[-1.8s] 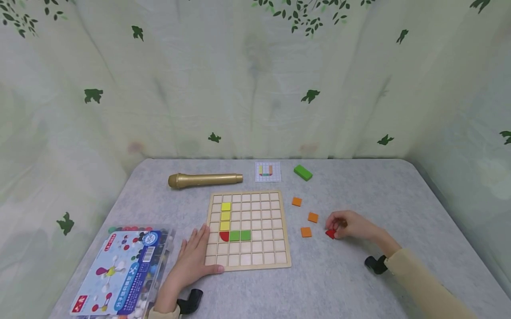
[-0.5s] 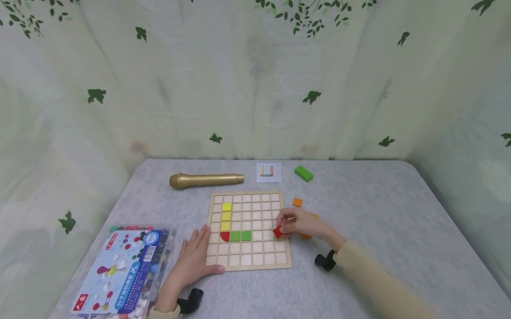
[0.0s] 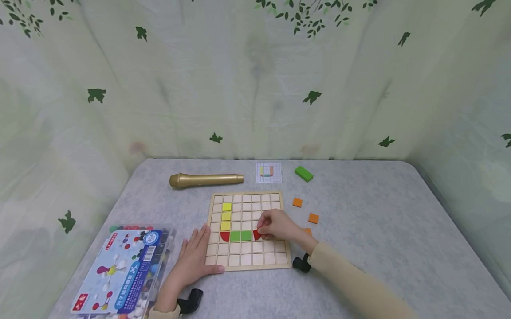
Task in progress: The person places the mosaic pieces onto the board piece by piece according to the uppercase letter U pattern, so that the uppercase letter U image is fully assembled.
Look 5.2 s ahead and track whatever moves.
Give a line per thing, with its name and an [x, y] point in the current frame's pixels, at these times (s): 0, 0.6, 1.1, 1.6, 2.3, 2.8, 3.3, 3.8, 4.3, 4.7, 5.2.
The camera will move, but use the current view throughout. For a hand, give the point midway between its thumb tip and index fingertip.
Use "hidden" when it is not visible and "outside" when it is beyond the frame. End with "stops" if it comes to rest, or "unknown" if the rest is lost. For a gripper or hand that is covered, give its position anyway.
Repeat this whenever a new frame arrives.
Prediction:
orange square tile: [308, 231] [308, 231] [308, 231] [308, 231] [306, 233] [306, 233] [305, 233] [284, 226] [259, 223] stops
right hand: [251, 231] [251, 231] [276, 216] [300, 221] [301, 229] [300, 231] [297, 231] [275, 224] [251, 220] stops

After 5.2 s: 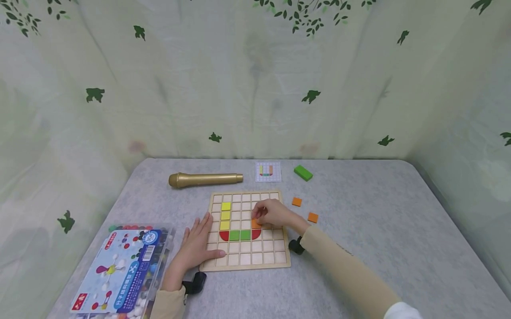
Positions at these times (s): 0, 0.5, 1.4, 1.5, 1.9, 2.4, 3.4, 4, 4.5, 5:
orange square tile: [313, 217] [313, 217] [312, 217] [312, 217] [315, 217] [306, 218] [257, 214] stops
right hand: [248, 220] [272, 206] [304, 213] [304, 215] [307, 217] [297, 215] [251, 210] [250, 210] [258, 201] [285, 192]

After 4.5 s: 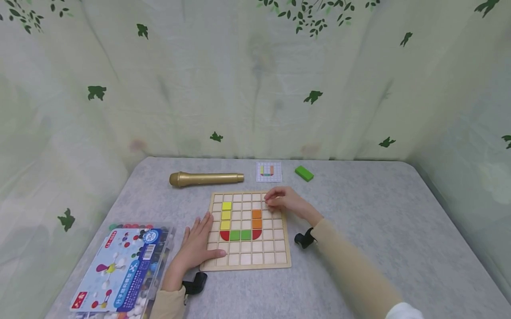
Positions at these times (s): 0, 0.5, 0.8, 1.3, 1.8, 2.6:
right hand: [259, 201] [286, 192] [291, 197] [290, 202] [280, 200] unknown

